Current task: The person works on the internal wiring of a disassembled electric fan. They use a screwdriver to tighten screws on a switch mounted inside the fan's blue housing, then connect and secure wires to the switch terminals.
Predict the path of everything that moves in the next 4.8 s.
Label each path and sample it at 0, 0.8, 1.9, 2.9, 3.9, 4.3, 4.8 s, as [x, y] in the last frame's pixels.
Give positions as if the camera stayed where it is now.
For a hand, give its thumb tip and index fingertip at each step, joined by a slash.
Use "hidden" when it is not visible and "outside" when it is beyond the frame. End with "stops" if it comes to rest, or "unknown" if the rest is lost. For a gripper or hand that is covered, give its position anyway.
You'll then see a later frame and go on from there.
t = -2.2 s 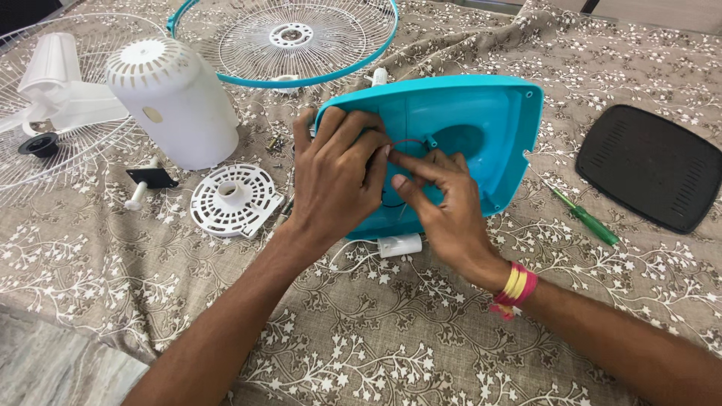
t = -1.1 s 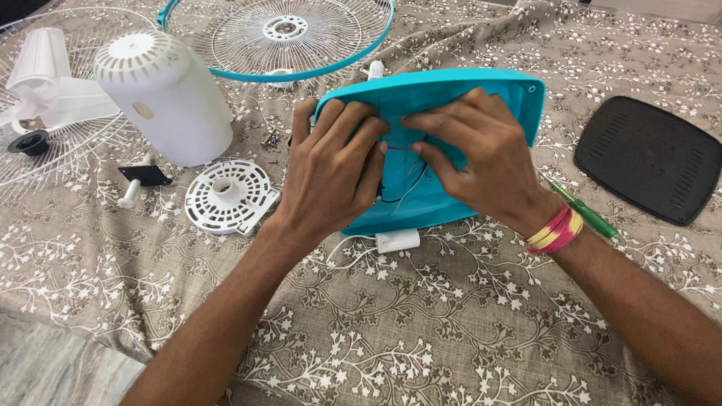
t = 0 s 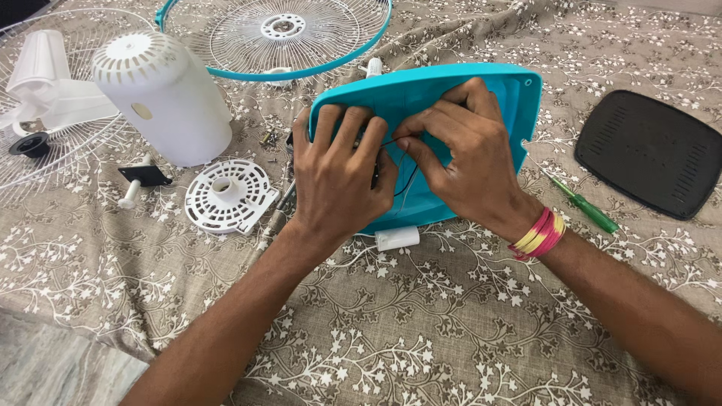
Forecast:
blue plastic fan base housing: [417, 152] [421, 155] [424, 154] [427, 133] [439, 127] stops
left hand: [384, 153]/[379, 129] [388, 131]/[380, 130] [357, 124]/[374, 97] [351, 100]/[340, 80] [346, 97]/[345, 87] [338, 123]/[330, 103] [395, 173]/[390, 177]
right hand: [401, 142]/[404, 135] [406, 140]/[406, 131] [413, 138]/[428, 131] [389, 144]/[388, 142] [384, 160]/[411, 184] [370, 270]/[358, 217] [399, 229]/[403, 212]

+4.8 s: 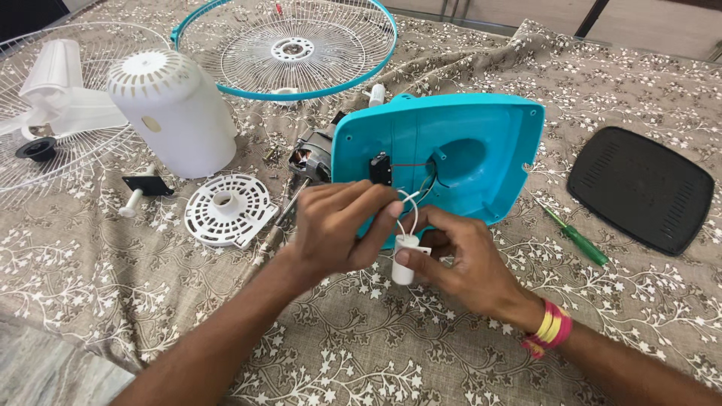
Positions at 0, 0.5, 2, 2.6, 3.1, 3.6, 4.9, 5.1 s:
white capacitor with wire leads: [404, 259] [394, 254] [394, 223] [399, 210] [437, 190] [435, 195] [439, 199] [445, 211]
left hand: [395, 199]/[390, 203] [413, 198]/[416, 199] [416, 197]/[408, 196] [425, 189]/[420, 183] [456, 177]/[456, 169] [454, 188]/[461, 169] [458, 187]/[458, 175] [436, 188]/[454, 178]
right hand: [397, 254]/[401, 236] [421, 218]/[428, 216] [440, 194]/[431, 184] [442, 186]/[443, 179] [469, 175]/[470, 168] [468, 180]/[470, 174] [469, 180]/[479, 174] [474, 179]/[464, 190]

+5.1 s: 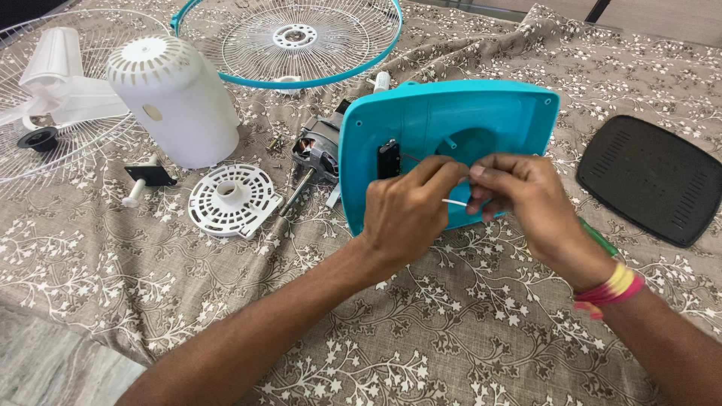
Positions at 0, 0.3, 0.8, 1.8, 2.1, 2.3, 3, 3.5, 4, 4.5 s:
white capacitor with wire leads: [451, 202] [454, 192] [448, 197] [442, 191] [440, 184] [439, 180] [446, 189] [448, 197] [361, 200] [442, 204]
left hand: [442, 178]/[461, 169] [447, 176]/[458, 168] [446, 183]/[460, 173] [454, 182]/[461, 177] [448, 181]/[459, 173] [445, 184]/[458, 175] [452, 184]/[452, 180] [436, 191]/[446, 177] [444, 188]/[446, 183] [426, 197]/[445, 182]
right hand: [480, 170]/[470, 181] [484, 170]/[478, 183] [481, 172]/[475, 184] [476, 168]/[471, 183] [490, 171]/[479, 168] [478, 181]/[467, 174] [466, 178]/[474, 170] [467, 180]/[470, 174] [476, 180]/[470, 192] [475, 176]/[477, 165]

